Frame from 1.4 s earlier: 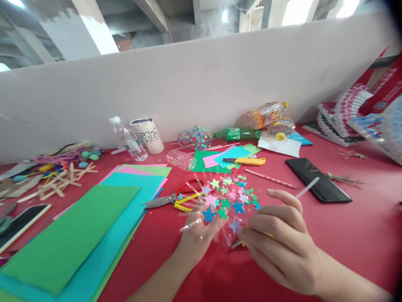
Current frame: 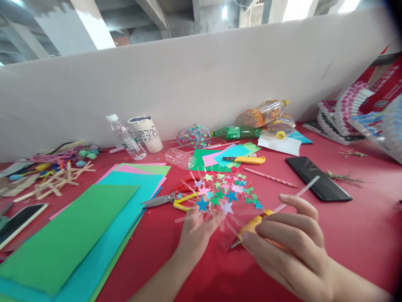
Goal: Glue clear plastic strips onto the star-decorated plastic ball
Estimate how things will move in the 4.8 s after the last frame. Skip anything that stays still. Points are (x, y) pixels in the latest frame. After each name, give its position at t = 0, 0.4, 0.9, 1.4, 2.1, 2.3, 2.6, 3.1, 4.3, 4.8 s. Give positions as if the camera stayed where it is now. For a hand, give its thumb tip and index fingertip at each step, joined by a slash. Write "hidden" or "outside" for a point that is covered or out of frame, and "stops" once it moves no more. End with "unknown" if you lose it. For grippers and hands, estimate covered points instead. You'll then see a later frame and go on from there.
left hand: (221, 218)/(210, 212) (216, 214)/(209, 213) (226, 214)/(217, 211) (223, 213)/(217, 212) (224, 212)/(217, 215) (223, 214)/(217, 213) (224, 214)/(217, 209) (218, 205)/(214, 199) (221, 211)/(212, 208) (224, 209)/(218, 205)
right hand: (254, 238)/(243, 241) (243, 235)/(238, 232) (247, 231)/(239, 233) (251, 233)/(241, 237) (242, 230)/(238, 227) (246, 226)/(243, 226) (243, 229)/(239, 224) (255, 224)/(255, 232) (244, 228)/(239, 220) (245, 229)/(236, 222)

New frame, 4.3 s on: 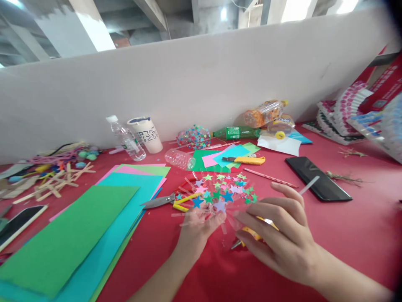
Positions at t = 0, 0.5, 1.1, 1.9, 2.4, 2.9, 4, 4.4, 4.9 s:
clear fringed plastic bottle piece with paper stars: (209, 206) (208, 205) (210, 206) (212, 208) (209, 206) (216, 212) (211, 207) stops
left hand: (220, 212)/(212, 209) (223, 210)/(217, 206) (220, 215)/(219, 211) (216, 219)/(218, 218) (217, 216)/(215, 212) (224, 217)/(221, 221) (218, 223)/(221, 220) (222, 223)/(220, 218) (219, 221)/(220, 218)
right hand: (243, 229)/(239, 221) (244, 230)/(235, 223) (243, 227)/(240, 225) (245, 229)/(239, 223) (249, 223)/(241, 218) (250, 226)/(239, 229) (251, 221)/(245, 215) (248, 226)/(241, 227) (250, 230)/(242, 232)

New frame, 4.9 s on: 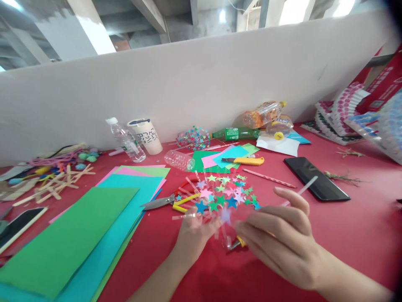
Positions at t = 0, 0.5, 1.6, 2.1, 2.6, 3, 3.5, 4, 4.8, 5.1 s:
clear fringed plastic bottle piece with paper stars: (211, 210) (212, 212) (209, 211) (201, 207) (203, 204) stops
left hand: (218, 221)/(219, 219) (208, 219)/(217, 220) (201, 220)/(225, 221) (210, 210)/(205, 205) (214, 208)/(208, 206) (217, 207)/(211, 200) (216, 209)/(207, 204) (216, 207)/(213, 200) stops
right hand: (248, 230)/(240, 233) (246, 230)/(242, 220) (243, 229)/(236, 232) (252, 222)/(246, 223) (249, 222)/(241, 216) (245, 218)/(239, 218) (245, 223)/(237, 221) (243, 221)/(237, 217) (252, 220)/(247, 224) (252, 219)/(251, 223)

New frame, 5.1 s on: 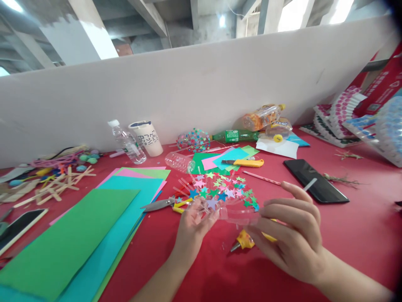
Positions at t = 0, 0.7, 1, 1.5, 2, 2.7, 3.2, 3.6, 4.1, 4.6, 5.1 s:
clear fringed plastic bottle piece with paper stars: (205, 204) (206, 204) (205, 204) (208, 206) (204, 202) (207, 204) (207, 204) (209, 205) (207, 206) (206, 207) (214, 214)
left hand: (218, 210)/(212, 200) (219, 211)/(214, 202) (219, 210)/(212, 201) (222, 213)/(215, 206) (219, 209)/(213, 201) (221, 212)/(214, 201) (220, 211)/(210, 202) (220, 214)/(211, 205) (220, 212)/(212, 206) (217, 213)/(206, 208) (222, 222)/(211, 223)
right hand: (252, 221)/(251, 224) (245, 228)/(238, 217) (239, 229)/(232, 221) (248, 227)/(239, 229) (247, 222)/(244, 215) (250, 221)/(244, 222) (243, 226)/(237, 224) (250, 225)/(242, 228) (246, 226)/(241, 219) (246, 224)/(239, 223) (253, 226)/(247, 229)

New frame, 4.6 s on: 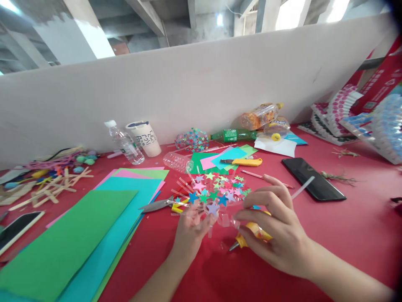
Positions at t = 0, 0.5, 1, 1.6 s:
clear fringed plastic bottle piece with paper stars: (204, 207) (212, 214) (209, 211) (206, 209)
left hand: (215, 213)/(205, 208) (221, 222)/(210, 223) (220, 220)/(212, 221) (219, 215)/(211, 210)
right hand: (245, 224)/(238, 222) (251, 225)/(245, 228) (250, 226)/(245, 230) (248, 223)/(241, 227)

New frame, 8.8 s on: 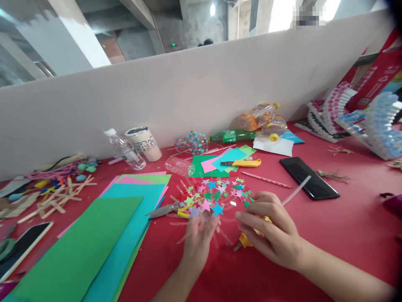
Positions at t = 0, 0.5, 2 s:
clear fringed plastic bottle piece with paper stars: (202, 211) (202, 210) (208, 216)
left hand: (215, 214)/(211, 218) (217, 214)/(211, 217) (223, 217)/(212, 218)
right hand: (247, 225)/(239, 217) (248, 225)/(243, 222) (245, 227)/(236, 228)

